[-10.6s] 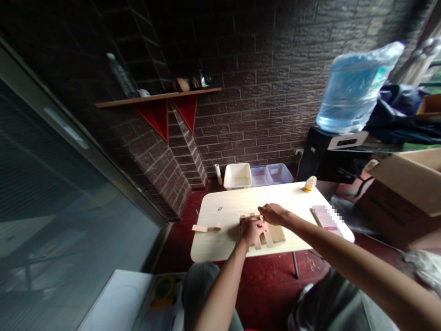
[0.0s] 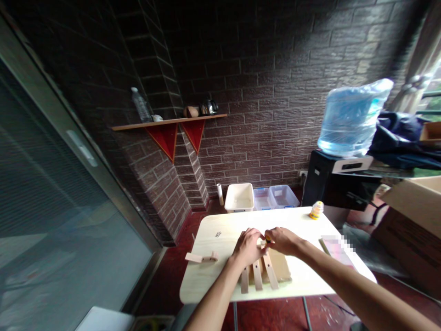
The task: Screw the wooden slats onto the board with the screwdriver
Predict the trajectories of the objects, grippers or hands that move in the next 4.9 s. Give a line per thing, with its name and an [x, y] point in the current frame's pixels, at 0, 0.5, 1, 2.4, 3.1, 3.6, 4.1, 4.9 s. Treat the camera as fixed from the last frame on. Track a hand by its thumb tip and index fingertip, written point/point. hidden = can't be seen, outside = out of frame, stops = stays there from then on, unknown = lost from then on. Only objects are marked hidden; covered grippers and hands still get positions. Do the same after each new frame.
left hand: [266, 249]/[265, 242] [269, 241]/[268, 239] [268, 241]/[269, 239] [270, 243]/[272, 238] [269, 239]/[271, 235] [272, 242]/[273, 236] [271, 244]/[274, 238] [272, 246]/[275, 241]
right hand: [269, 245]/[267, 242] [268, 246]/[268, 246] [275, 267]/[270, 255] [283, 296]/[283, 274] [278, 295]/[270, 285] [286, 300]/[279, 283] [288, 272]/[283, 263] [276, 271]/[271, 261]

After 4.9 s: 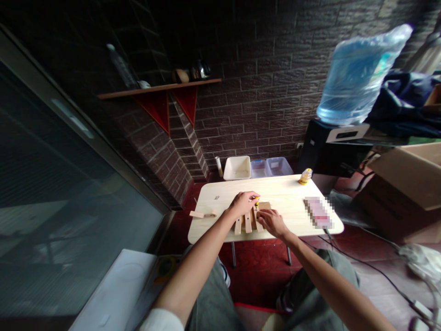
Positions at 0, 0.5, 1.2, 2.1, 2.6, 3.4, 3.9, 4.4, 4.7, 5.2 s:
left hand: [257, 201]/[261, 198] [258, 202]/[261, 199] [255, 202]/[255, 198] [258, 236]/[261, 232] [258, 232]/[262, 234] [258, 223]/[256, 218] [255, 199]/[255, 196] [256, 197]/[256, 197] [258, 198]/[258, 197] [257, 197]/[259, 195]
right hand: [261, 220]/[257, 214] [261, 216]/[260, 211] [256, 204]/[252, 197] [256, 204]/[254, 200] [256, 204]/[252, 197] [258, 202]/[252, 196] [257, 200]/[254, 197] [258, 202]/[255, 196] [257, 204]/[255, 200] [256, 205]/[254, 201]

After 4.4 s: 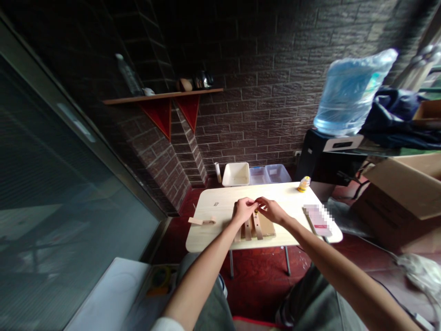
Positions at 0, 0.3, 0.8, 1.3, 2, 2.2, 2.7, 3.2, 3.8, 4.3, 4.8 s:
left hand: [257, 204]/[256, 204] [258, 205]/[258, 205] [257, 204]/[260, 203] [257, 205]/[258, 203] [256, 205]/[258, 203] [256, 205]/[258, 202] [257, 206]/[258, 202] [254, 206]/[255, 202] [253, 204]/[253, 200] [254, 226]/[254, 220] [254, 225]/[255, 216]

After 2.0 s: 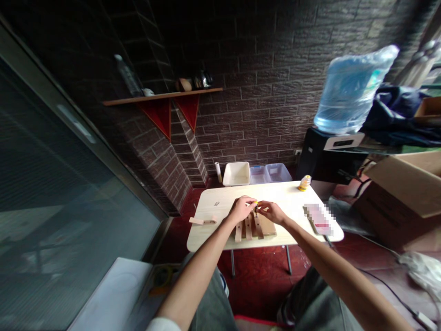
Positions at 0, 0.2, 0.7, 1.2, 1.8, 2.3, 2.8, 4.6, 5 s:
left hand: [256, 204]/[258, 202] [256, 204]/[258, 202] [257, 206]/[258, 202] [254, 205]/[255, 202] [253, 204]/[253, 200] [254, 226]/[254, 220] [255, 225]/[255, 215] stops

